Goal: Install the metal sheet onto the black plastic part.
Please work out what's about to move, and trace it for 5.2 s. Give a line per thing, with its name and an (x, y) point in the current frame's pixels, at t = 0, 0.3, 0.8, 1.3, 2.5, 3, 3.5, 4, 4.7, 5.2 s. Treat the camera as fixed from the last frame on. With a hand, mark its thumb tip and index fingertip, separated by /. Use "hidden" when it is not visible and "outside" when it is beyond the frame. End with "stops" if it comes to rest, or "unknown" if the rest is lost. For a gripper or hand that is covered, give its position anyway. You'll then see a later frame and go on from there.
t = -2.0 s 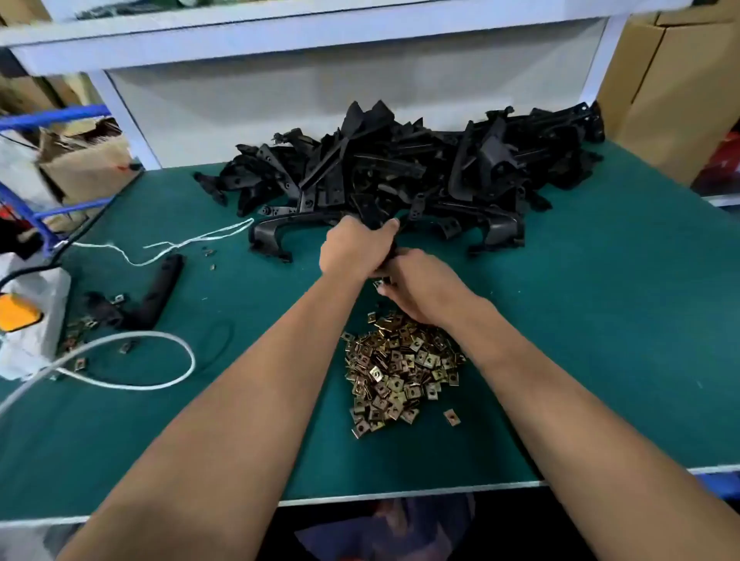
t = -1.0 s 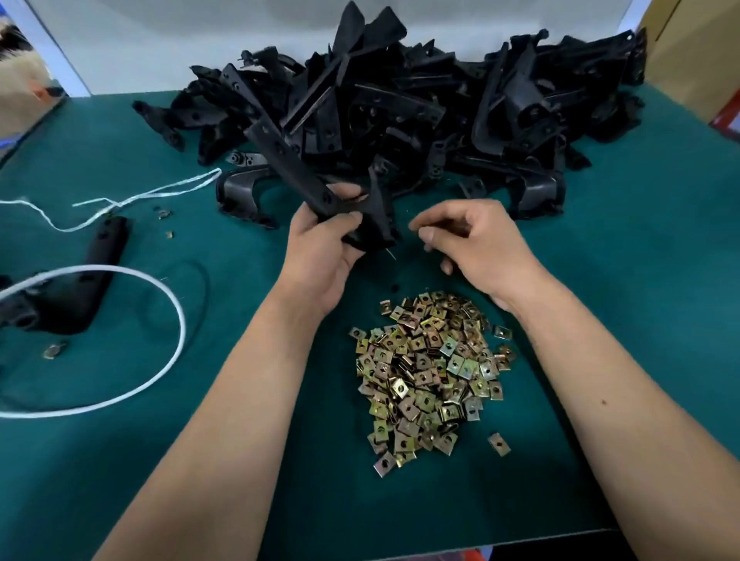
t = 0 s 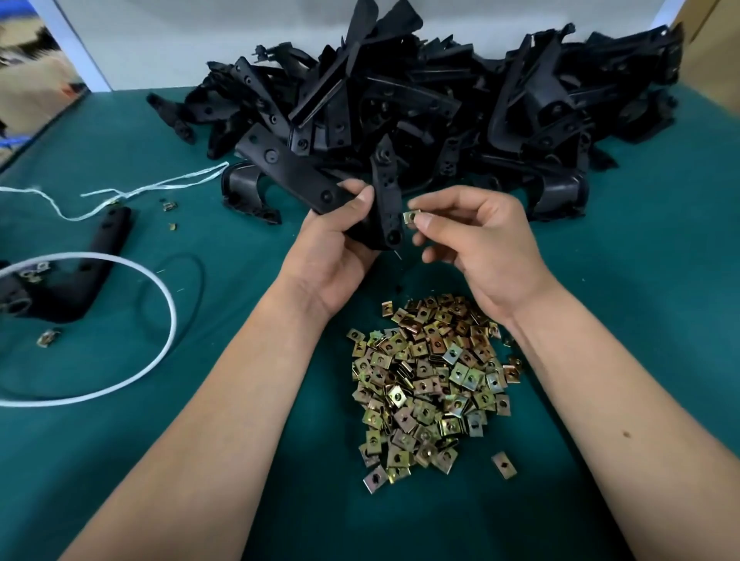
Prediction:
black L-shaped plastic bracket: (330, 197) (332, 199) (340, 199) (342, 201) (337, 202) (341, 204) (345, 204) (351, 204) (357, 199) (690, 171)
brass metal sheet clip: (410, 216) (408, 220) (412, 224) (403, 230) (397, 238) (400, 243) (397, 248) (412, 245) (424, 232) hidden
left hand: (379, 197)/(367, 192) (380, 198)/(367, 196) (387, 201)/(372, 198) (395, 206)/(380, 203) (394, 199)/(382, 192) (399, 204)/(396, 199) (402, 207)/(389, 213) (406, 216)/(385, 216) (401, 219)/(389, 207) (697, 204)/(728, 172)
right hand: (417, 223)/(412, 210) (416, 223)/(413, 215) (415, 229)/(421, 206) (407, 231)/(423, 206) (434, 203)/(421, 211) (428, 200)/(419, 208) (419, 220)/(414, 215) (421, 213)/(419, 216) (417, 198)/(416, 198) (728, 208)/(716, 202)

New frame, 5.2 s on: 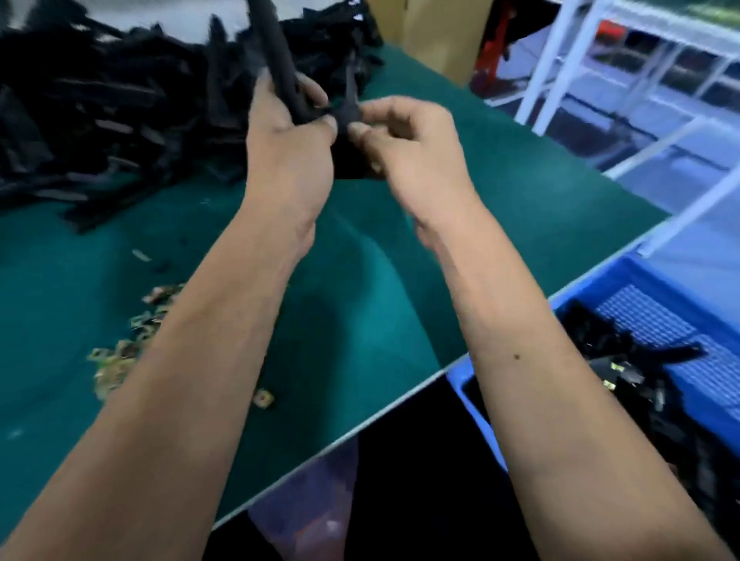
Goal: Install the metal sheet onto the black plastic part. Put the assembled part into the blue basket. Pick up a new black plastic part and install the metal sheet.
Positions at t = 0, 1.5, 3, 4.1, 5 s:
brass metal sheet clip: hidden hidden (125, 241) (113, 215) (102, 211)
left hand: (326, 137)/(318, 107) (193, 170)/(194, 154) (38, 192)/(64, 195) (106, 212)/(93, 211) (96, 219)/(123, 200)
right hand: (351, 134)/(346, 132) (226, 196)/(240, 212) (120, 231)/(120, 233) (126, 216)/(112, 208) (111, 213)/(113, 193)

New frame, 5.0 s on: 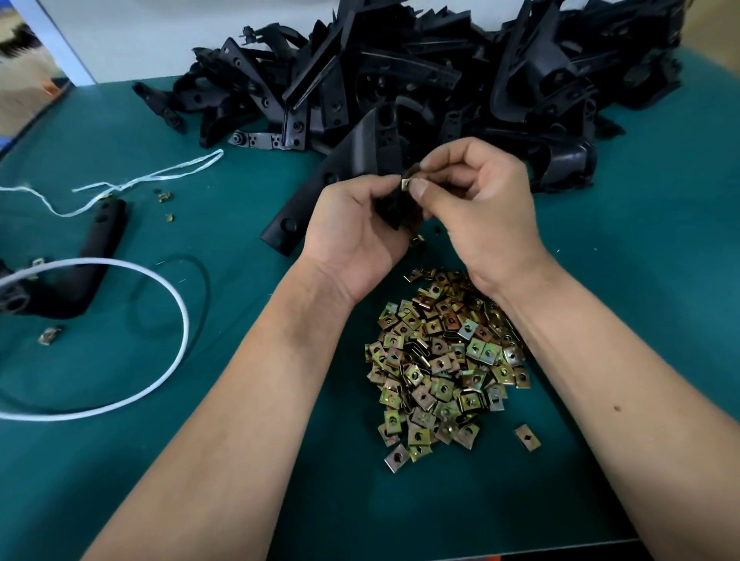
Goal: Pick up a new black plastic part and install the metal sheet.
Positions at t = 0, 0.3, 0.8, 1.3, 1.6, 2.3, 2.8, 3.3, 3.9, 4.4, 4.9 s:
black L-shaped plastic bracket: (338, 171) (346, 174) (347, 161) (305, 168) (303, 168) (342, 164) (343, 169) (345, 170) (350, 165) (346, 159) (343, 156)
brass metal sheet clip: (406, 184) (401, 190) (383, 190) (366, 190) (361, 195) (397, 202) (394, 208) (391, 211) (401, 204) (392, 203) (390, 202)
brass metal sheet clip: hidden hidden hidden (416, 241) (418, 222) (425, 170) (423, 173) (421, 178) (428, 172) (427, 170) (422, 171)
left hand: (403, 191)/(425, 177) (405, 218)/(416, 178) (418, 194)/(427, 174) (355, 153)/(362, 158) (350, 158)/(358, 159) (386, 163)/(400, 170) (389, 169)/(393, 176) (390, 171)/(400, 177) (394, 164)/(416, 190) (386, 166)/(398, 188) (385, 166)/(392, 190)
right hand: (413, 188)/(422, 170) (408, 194)/(420, 178) (401, 195)/(418, 163) (412, 230)/(422, 224) (407, 245)/(415, 239) (429, 177)/(424, 169) (424, 177)/(435, 160) (422, 181)/(435, 161) (427, 178)/(442, 157) (432, 176)/(443, 158) (426, 176)/(440, 159)

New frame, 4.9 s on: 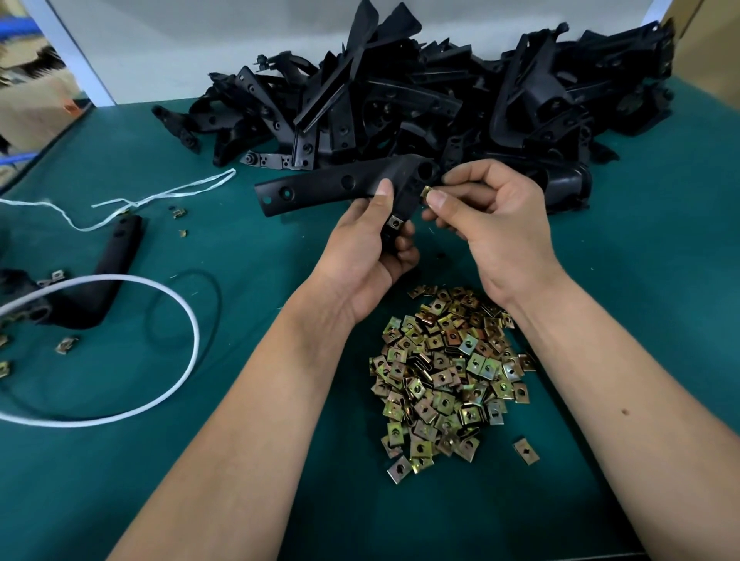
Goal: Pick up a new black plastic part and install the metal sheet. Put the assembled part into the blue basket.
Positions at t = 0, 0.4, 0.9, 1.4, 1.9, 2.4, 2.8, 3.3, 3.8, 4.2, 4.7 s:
black L-shaped plastic bracket: (353, 180) (355, 181) (355, 175) (343, 158) (726, 74) outside outside hidden hidden hidden hidden
black L-shaped plastic bracket: hidden hidden hidden hidden hidden hidden hidden hidden (376, 185) (362, 188) (332, 177)
left hand: (390, 189)/(397, 210) (398, 194)/(399, 210) (397, 190)/(399, 199) (384, 180)/(390, 177) (702, 159)/(700, 160) outside outside outside (356, 208)/(357, 185) (343, 197)/(345, 185) (309, 158)/(317, 180)
right hand: (429, 198)/(443, 183) (426, 200)/(444, 184) (424, 200)/(436, 189) (404, 196)/(405, 219) (739, 147)/(709, 186) outside outside outside (416, 215)/(394, 169) (358, 202)/(368, 186) (368, 180)/(350, 163)

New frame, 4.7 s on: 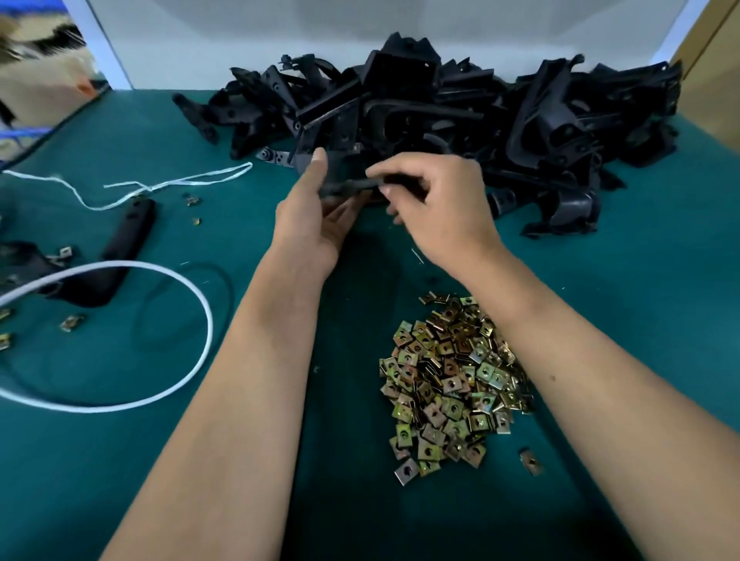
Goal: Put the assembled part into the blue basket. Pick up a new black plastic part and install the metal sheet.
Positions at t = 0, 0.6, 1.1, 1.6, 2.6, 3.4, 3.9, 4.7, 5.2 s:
black L-shaped plastic bracket: (353, 179) (348, 222) (391, 248) (393, 251) (402, 260) (405, 262) (405, 269) (414, 272) (408, 268)
brass metal sheet clip: hidden hidden (455, 208) (458, 200) (459, 212) (461, 216) (467, 224) (468, 223) (464, 217)
left hand: (331, 159)/(336, 181) (366, 166)/(363, 189) (414, 198)/(417, 206) (419, 202)/(426, 207) (437, 212)/(442, 211) (440, 216)/(443, 219) (445, 221)/(448, 229) (451, 218)/(451, 219) (443, 224)/(451, 217)
right hand: (389, 185)/(373, 167) (425, 273)/(434, 268) (460, 200)/(459, 203) (455, 211)/(455, 194) (457, 193)/(460, 222) (460, 194)/(464, 223) (457, 202)/(477, 232) (466, 200)/(472, 226) (464, 216)/(466, 227)

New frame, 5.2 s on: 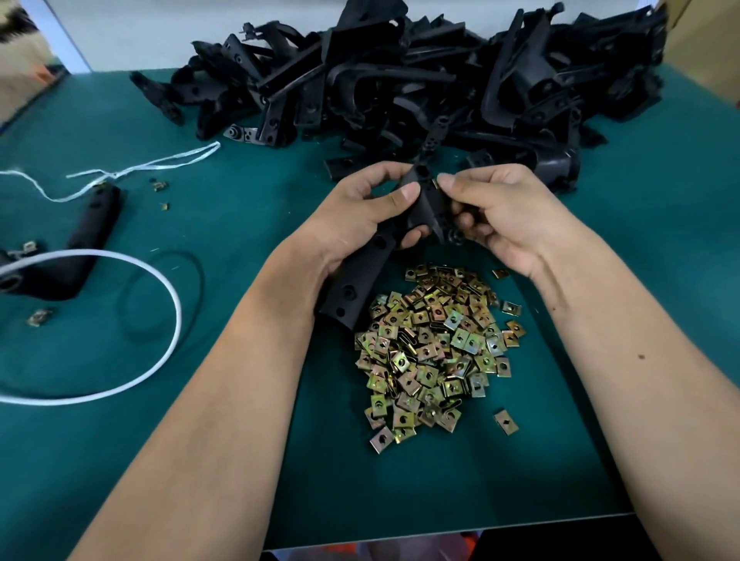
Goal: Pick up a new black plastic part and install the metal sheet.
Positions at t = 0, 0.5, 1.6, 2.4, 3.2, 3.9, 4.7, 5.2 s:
black L-shaped plastic bracket: (383, 239) (370, 235) (335, 231) (339, 229) (336, 230) (345, 224) (355, 221) (364, 211)
brass metal sheet clip: (437, 183) (418, 181) (370, 164) (369, 160) (366, 156) (372, 148) (380, 156) (394, 152)
left hand: (415, 191)/(423, 183) (402, 185)/(406, 175) (387, 201)/(371, 179) (387, 198)/(371, 178) (383, 193)/(366, 178) (369, 164)/(374, 159) (376, 166)/(380, 164) (384, 158)/(388, 164)
right hand: (437, 181)/(439, 193) (426, 171)/(424, 199) (421, 174)/(403, 169) (413, 181)/(406, 174) (405, 176)/(406, 171) (412, 167)/(402, 184) (390, 188)/(404, 196) (395, 183)/(403, 187)

